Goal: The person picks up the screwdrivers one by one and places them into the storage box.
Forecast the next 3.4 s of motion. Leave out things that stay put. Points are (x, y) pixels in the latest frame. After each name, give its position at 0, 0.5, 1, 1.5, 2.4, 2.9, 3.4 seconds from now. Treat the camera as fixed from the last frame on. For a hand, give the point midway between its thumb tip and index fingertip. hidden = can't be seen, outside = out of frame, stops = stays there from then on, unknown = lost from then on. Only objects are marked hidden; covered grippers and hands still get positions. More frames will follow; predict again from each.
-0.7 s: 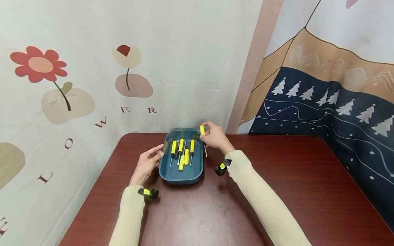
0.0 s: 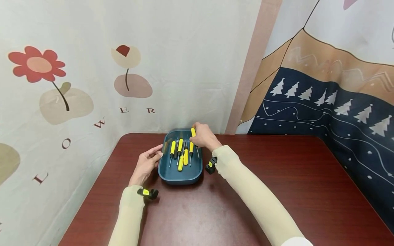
right hand: (186, 133) (182, 137) (183, 143) (181, 144) stops

